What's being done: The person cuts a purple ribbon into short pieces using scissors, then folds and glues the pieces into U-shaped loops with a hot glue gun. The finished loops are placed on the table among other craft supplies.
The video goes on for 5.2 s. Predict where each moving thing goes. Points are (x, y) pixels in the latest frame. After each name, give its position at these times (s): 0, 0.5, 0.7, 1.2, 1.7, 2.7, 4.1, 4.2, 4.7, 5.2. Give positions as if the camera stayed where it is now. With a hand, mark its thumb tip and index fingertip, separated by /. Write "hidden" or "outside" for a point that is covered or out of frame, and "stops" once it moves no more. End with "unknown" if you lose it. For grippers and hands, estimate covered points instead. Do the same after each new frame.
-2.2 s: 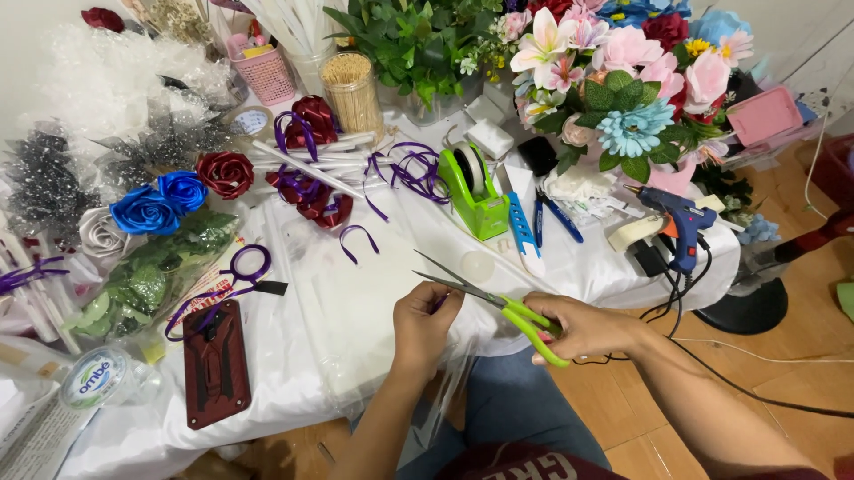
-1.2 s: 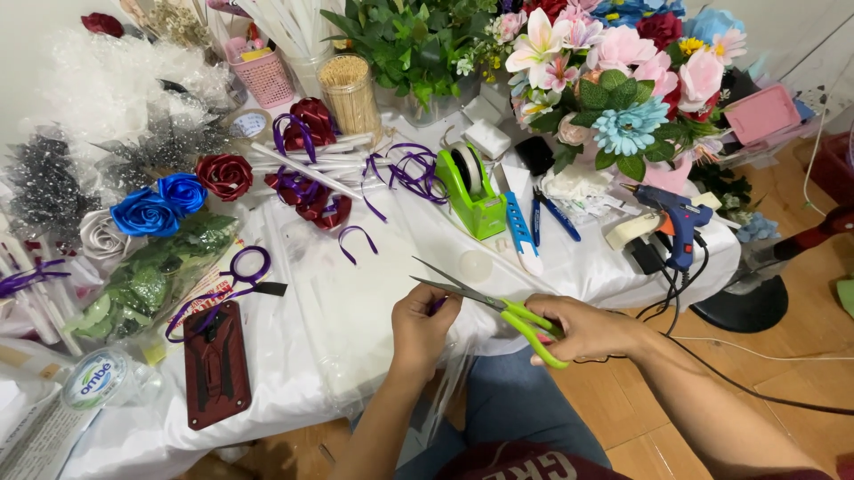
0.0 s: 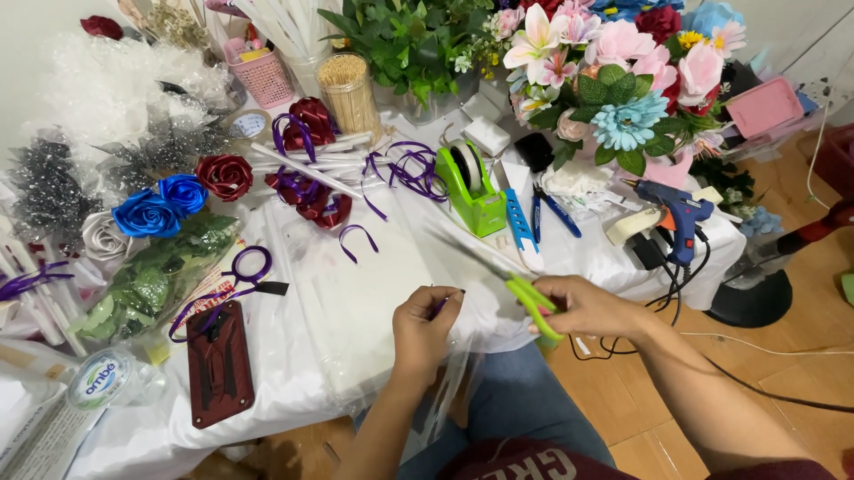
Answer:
green-handled scissors: (514, 281) (561, 205) (554, 205) (552, 199) stops
short purple ribbon piece: (439, 305) (458, 275) (460, 271) (471, 279) (489, 264) (492, 255) (460, 261) stops
left hand: (457, 298)/(459, 295) (451, 284)/(461, 266) (457, 279)/(446, 250) (480, 277)/(468, 244) (469, 305)/(477, 301) (466, 288)/(467, 287) (470, 272)/(467, 268) stops
right hand: (535, 332)/(533, 319) (567, 233)/(585, 218) (573, 223)/(586, 205) (489, 269)/(493, 269) (512, 240)/(511, 242) (523, 227)/(522, 229) (477, 253)/(478, 254) (478, 253)/(479, 258) (482, 243)/(484, 256) (495, 262)/(476, 255)

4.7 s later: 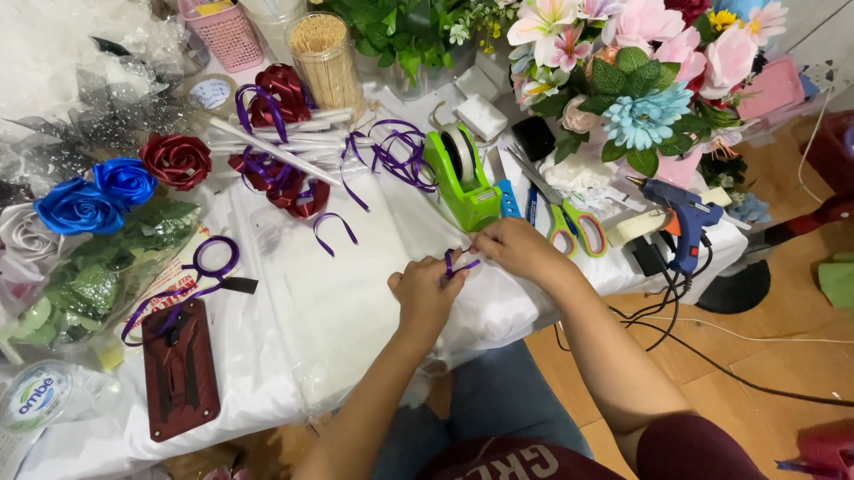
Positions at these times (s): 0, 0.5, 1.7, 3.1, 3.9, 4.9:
blue hot glue gun: (687, 213) (687, 213) (687, 213) (687, 213) (696, 235) (529, 242)
right hand: (477, 241)/(478, 255) (491, 263)/(470, 254) (492, 269)/(472, 266) (581, 242)/(574, 223) (681, 259)/(691, 253) (532, 262)/(530, 244)

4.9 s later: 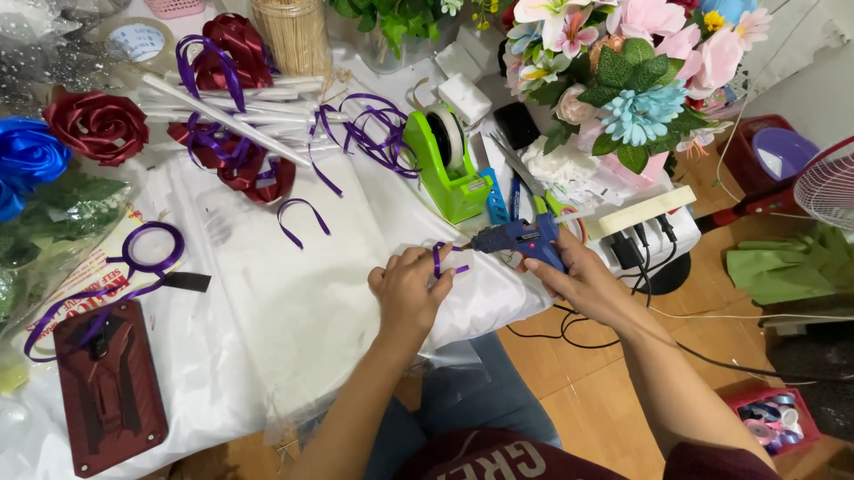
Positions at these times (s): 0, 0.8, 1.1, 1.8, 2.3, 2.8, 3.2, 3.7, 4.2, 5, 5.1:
short purple ribbon piece: (438, 259) (437, 260) (437, 260) (435, 259) (436, 259) (433, 262) (434, 263) (418, 256) (421, 256) (333, 250) (305, 254)
blue hot glue gun: (526, 240) (520, 243) (512, 248) (525, 259) (518, 268) (657, 226) (661, 202) (650, 197) (652, 203) stops
left hand: (449, 271)/(447, 247) (448, 274)/(445, 251) (447, 274)/(445, 252) (447, 275)/(446, 249) (446, 274)/(446, 248) (445, 277)/(444, 249) (445, 273)/(446, 249) (440, 265)/(436, 242) (447, 263)/(440, 239) (377, 260)/(358, 227) (359, 256)/(330, 222)
right hand: (529, 261)/(525, 241) (525, 263)/(527, 241) (517, 274)/(525, 240) (540, 288)/(543, 263) (534, 297)/(542, 269) (647, 244)/(687, 246) (660, 216)/(682, 223) (647, 222)/(688, 212) (444, 289)/(467, 217) (480, 261)/(492, 230) (490, 257)/(494, 237)

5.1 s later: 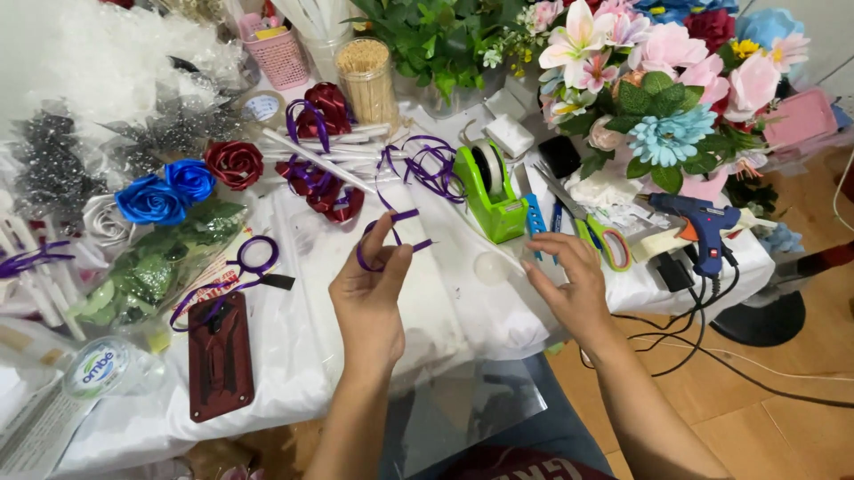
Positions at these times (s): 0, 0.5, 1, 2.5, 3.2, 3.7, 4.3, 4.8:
short purple ribbon piece: (364, 248) (329, 264) (241, 306) (320, 293) (321, 296) (349, 296) (372, 296) (386, 291)
clear plastic bag: (443, 357) (411, 349) (374, 343) (418, 332) (397, 363) (386, 364) stops
left hand: (405, 252)/(384, 224) (375, 262)/(348, 233) (293, 294)/(264, 263) (347, 285)/(336, 270) (351, 290)/(334, 272) (379, 297)/(361, 275) (406, 299)/(380, 270) (422, 313)/(402, 270)
right hand: (524, 265)/(527, 245) (442, 354)/(430, 321) (405, 472)/(371, 391) (539, 348)/(538, 376) (425, 404)/(406, 349) (423, 319)/(414, 304) (410, 296)/(412, 296) (412, 299)/(416, 301)

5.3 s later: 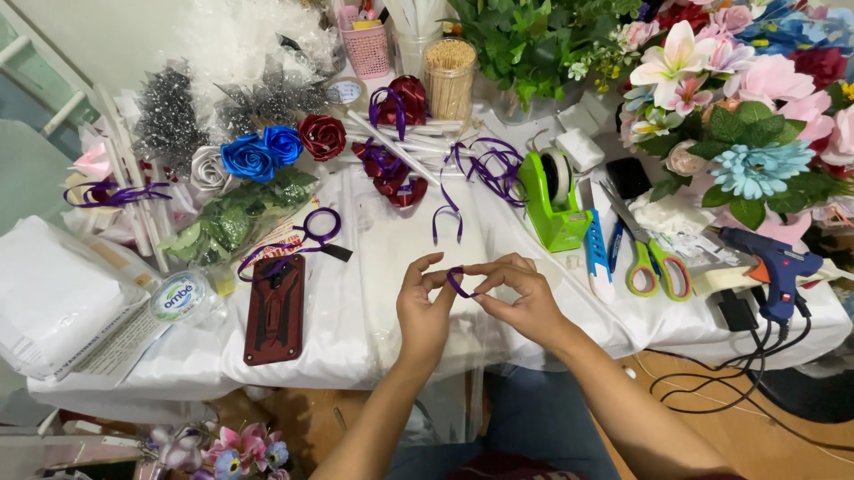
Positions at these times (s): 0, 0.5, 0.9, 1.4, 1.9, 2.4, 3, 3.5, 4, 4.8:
short purple ribbon piece: (454, 277) (466, 290) (437, 247) (436, 211) (442, 211) (441, 211) (441, 209) (443, 208) (444, 209) (437, 222)
left hand: (456, 277)/(441, 257) (461, 294)/(458, 283) (425, 269)/(421, 266) (428, 232)/(430, 233) (428, 229)/(431, 228) (432, 228)/(430, 227) (432, 226)/(430, 227) (434, 237)/(429, 224) (434, 227)/(429, 224) (450, 318)/(436, 286)
right hand: (472, 296)/(477, 296) (472, 316)/(478, 311) (455, 275)/(456, 269) (453, 222)/(453, 223) (459, 229)/(457, 230) (458, 228)/(457, 229) (458, 227)/(458, 228) (459, 230)/(460, 221) (463, 219)/(464, 215) (475, 264)/(459, 248)

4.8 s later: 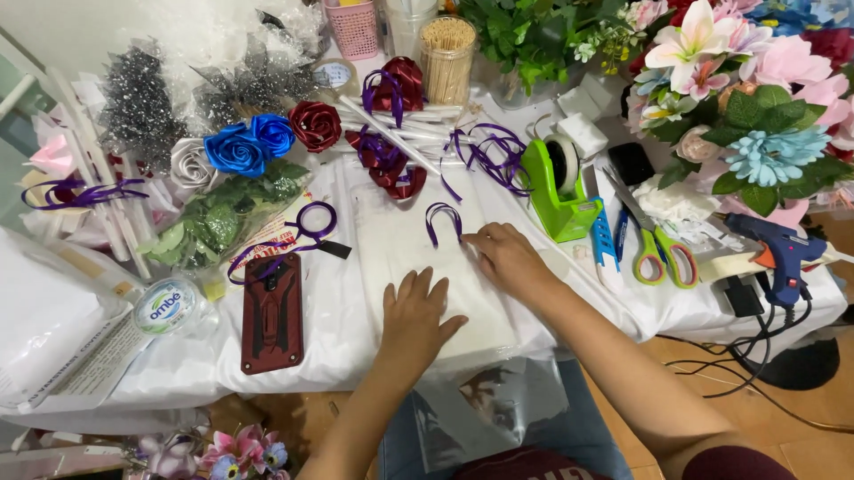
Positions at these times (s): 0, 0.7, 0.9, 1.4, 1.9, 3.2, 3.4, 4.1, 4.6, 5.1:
right hand: (482, 257)/(465, 240) (473, 254)/(444, 237) (491, 250)/(463, 233) (491, 256)/(466, 239) (491, 251)/(463, 236) (473, 250)/(444, 236) (463, 259)/(435, 250) (487, 258)/(461, 247) (526, 242)/(533, 237) (653, 270)/(656, 258)

